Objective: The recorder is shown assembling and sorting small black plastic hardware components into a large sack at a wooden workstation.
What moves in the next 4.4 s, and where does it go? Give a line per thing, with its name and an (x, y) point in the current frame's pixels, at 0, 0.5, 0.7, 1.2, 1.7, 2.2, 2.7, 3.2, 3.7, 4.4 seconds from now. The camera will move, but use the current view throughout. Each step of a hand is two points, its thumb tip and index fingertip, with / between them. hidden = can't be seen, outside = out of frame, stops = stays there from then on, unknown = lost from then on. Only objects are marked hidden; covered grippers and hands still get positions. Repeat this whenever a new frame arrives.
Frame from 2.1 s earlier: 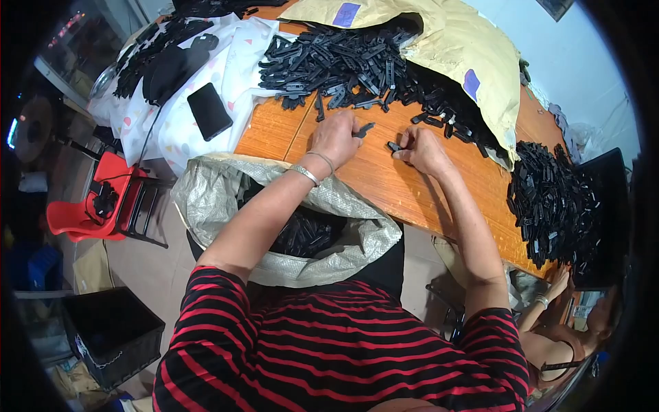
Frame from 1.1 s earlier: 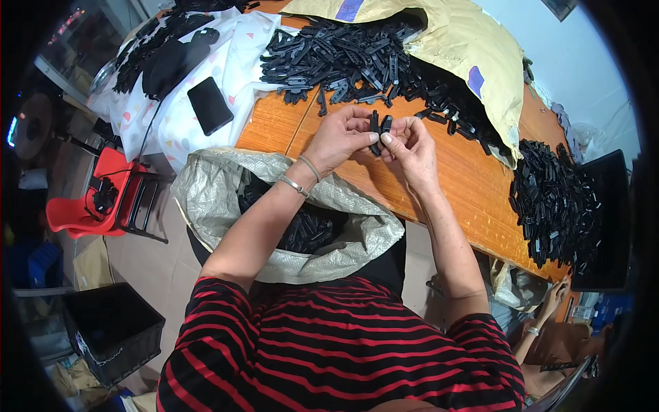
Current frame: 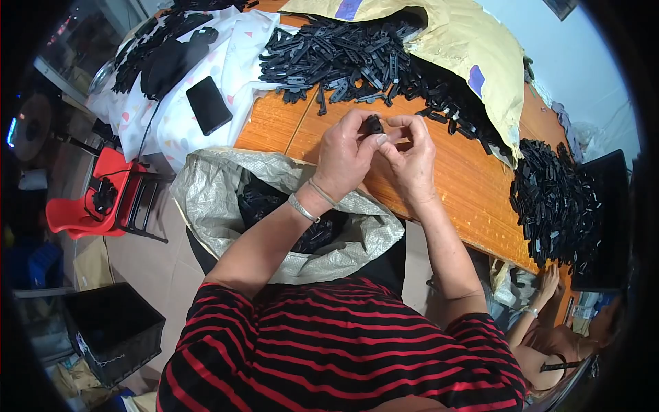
long black plastic piece: (321, 102) (321, 102) (321, 102) (328, 113) (334, 122) (346, 121) (350, 125) (351, 124) (362, 132) (356, 140)
short black plastic piece: hidden hidden hidden (422, 110) (400, 135) (365, 130) (361, 129) (362, 131) (370, 134) (363, 140)
left hand: (379, 135)/(373, 119) (371, 134)/(368, 124) (335, 168)/(335, 169) (329, 103)/(320, 95) (324, 119)/(316, 116) (341, 135)/(336, 128) (353, 139)/(352, 121) (355, 140)/(354, 120) (369, 146)/(365, 121) (372, 151)/(365, 136)
right hand: (379, 137)/(390, 123) (362, 150)/(377, 141) (379, 151)/(382, 149) (420, 114)/(427, 110) (406, 144)/(408, 134) (364, 140)/(372, 135) (360, 140)/(363, 132) (364, 143)/(370, 132) (363, 149)/(377, 126) (362, 151)/(376, 137)

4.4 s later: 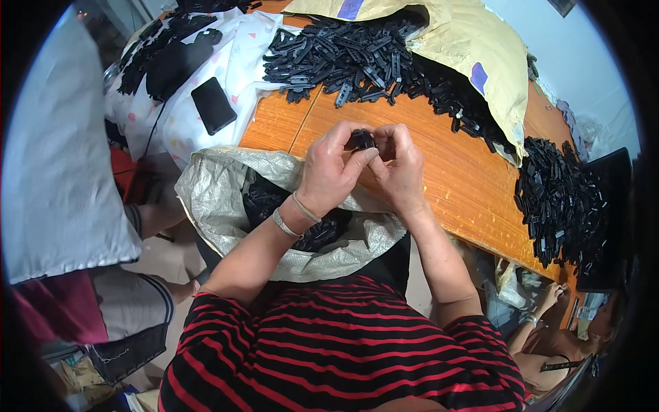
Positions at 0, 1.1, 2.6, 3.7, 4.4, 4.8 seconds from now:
short black plastic piece: hidden hidden (397, 148) (375, 132) (371, 131) (356, 137)
left hand: (373, 149)/(367, 135) (332, 83)/(305, 51) (343, 132)/(339, 125) (368, 136)/(368, 123) (379, 142)/(372, 123) (366, 144)/(363, 141)
right hand: (365, 150)/(378, 136) (437, 121)/(445, 108) (404, 155)/(405, 146) (377, 140)/(378, 130) (372, 143)/(384, 129) (359, 153)/(373, 141)

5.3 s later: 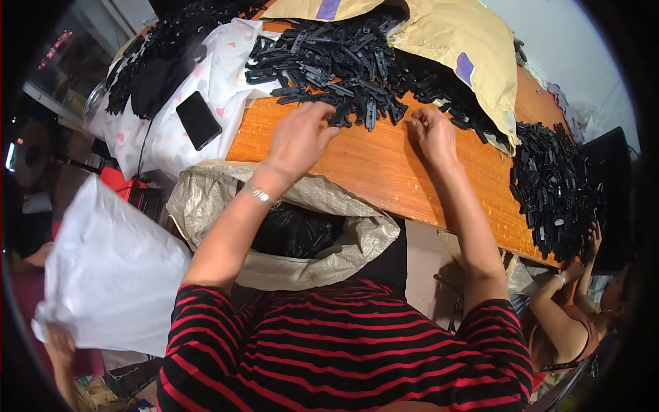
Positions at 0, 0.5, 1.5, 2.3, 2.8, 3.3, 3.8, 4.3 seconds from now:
long black plastic piece: hidden (342, 121) (329, 134) (330, 128) (328, 138) hidden hidden hidden
short black plastic piece: (421, 119) (403, 127) (347, 131) (343, 132) (337, 137) hidden hidden hidden
short black plastic piece: hidden hidden hidden hidden hidden hidden (459, 122) (408, 140)
left hand: (334, 129)/(332, 117) (332, 123)/(330, 113) (338, 139)/(336, 123) (340, 136)/(335, 111) (343, 149)/(337, 119) (283, 203)/(293, 194) (327, 112)/(325, 98) (340, 134)/(334, 124)
right hand: (413, 119)/(415, 117) (406, 131)/(411, 121) (349, 139)/(352, 127) (347, 141)/(349, 130) (333, 153)/(344, 146) (317, 215)/(323, 204) (460, 128)/(465, 116) (413, 145)/(413, 137)

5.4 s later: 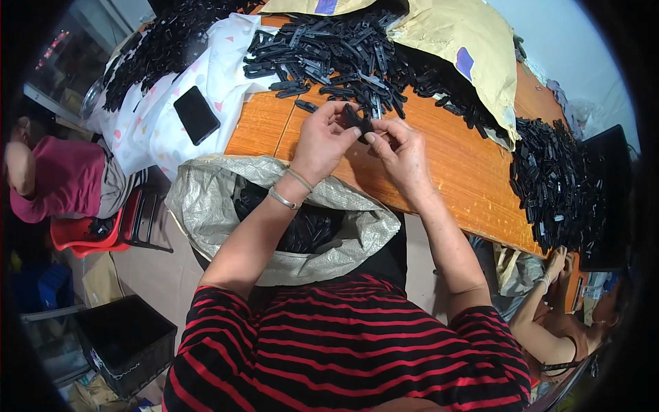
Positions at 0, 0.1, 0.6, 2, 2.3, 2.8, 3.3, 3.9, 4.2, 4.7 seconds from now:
long black plastic piece: (307, 106) (307, 106) (307, 106) (317, 114) (309, 114) (348, 126) (351, 132) (354, 135) (349, 141) hidden
short black plastic piece: hidden hidden hidden (429, 115) (426, 131) (422, 128) (370, 136) (367, 138) (362, 142) hidden
left hand: (360, 131)/(356, 107) (361, 131)/(359, 108) (361, 139)/(359, 117) (305, 111)/(310, 102) (301, 115)/(299, 107) (347, 134)/(347, 121) (356, 138)/(360, 124) (360, 145)/(363, 125) (353, 150)/(357, 125) (300, 188)/(309, 178)
right hand: (370, 135)/(370, 126) (372, 133)/(370, 124) (359, 140)/(366, 122) (434, 120)/(432, 110) (438, 140)/(433, 128) (420, 132)/(427, 127) (366, 139)/(368, 127) (356, 149)/(365, 132) (350, 152)/(356, 138) (329, 206)/(328, 187)

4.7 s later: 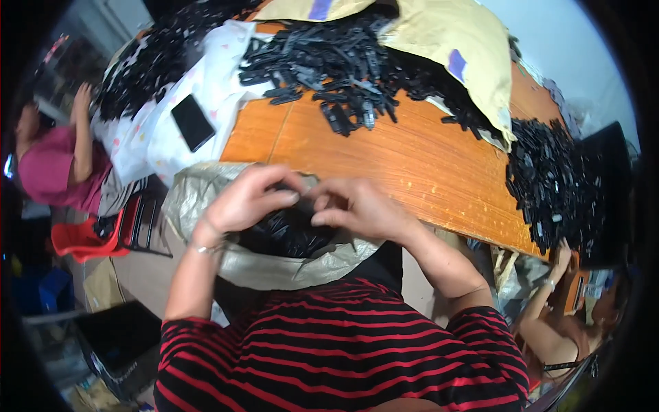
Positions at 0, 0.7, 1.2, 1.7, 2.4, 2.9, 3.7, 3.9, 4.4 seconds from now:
long black plastic piece: hidden hidden (316, 128) (344, 138) (326, 125) (321, 129) hidden hidden hidden
short black plastic piece: hidden (428, 124) (394, 151) (353, 126) (339, 126) (329, 132) hidden hidden hidden
left hand: (289, 197)/(298, 187) (326, 125)/(332, 116) (310, 128)/(307, 118) (341, 134)/(337, 124) (331, 135)/(329, 118) (336, 141)/(330, 119) (262, 193)/(265, 185) (300, 147)/(302, 131) (330, 139)/(334, 127)
right hand: (319, 214)/(317, 195) (433, 128)/(432, 120) (401, 156)/(403, 146) (351, 125)/(356, 119) (346, 137)/(346, 122) (339, 142)/(340, 127) (416, 135)/(422, 128) (451, 115)/(466, 101) (419, 120)/(432, 99)

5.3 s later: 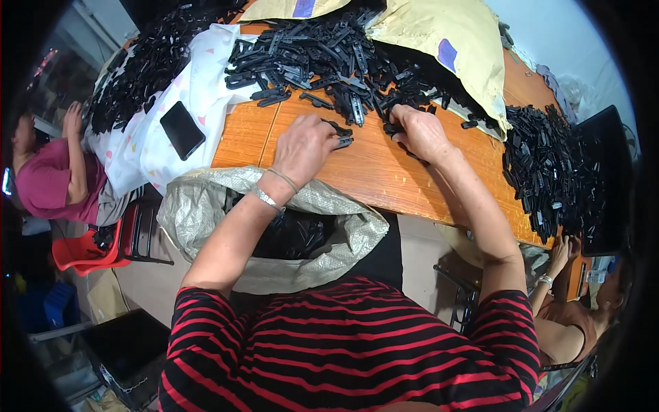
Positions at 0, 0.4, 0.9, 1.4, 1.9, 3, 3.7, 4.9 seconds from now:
long black plastic piece: (342, 142) (342, 137) (348, 135) (331, 129) (323, 126) (280, 193) hidden hidden
short black plastic piece: (393, 129) (401, 128) (360, 122) (352, 122) (342, 130) (287, 195) hidden hidden
long black plastic piece: hidden hidden hidden hidden hidden (335, 128) (337, 136) (329, 142)
short black plastic piece: hidden hidden hidden (422, 157) (422, 157) (422, 157) (407, 147) (380, 147)
left hand: (332, 143)/(330, 135) (335, 143)/(331, 134) (347, 135)/(347, 116) (334, 131)/(333, 111) (332, 135)/(331, 111) (283, 173)/(285, 167) (325, 132)/(325, 127) (323, 145)/(324, 134)
right hand: (399, 136)/(398, 121) (400, 135)/(405, 120) (359, 113)/(361, 113) (353, 135)/(354, 123) (345, 139)/(345, 124) (298, 196)/(307, 177) (410, 154)/(418, 141) (390, 150)/(385, 140)

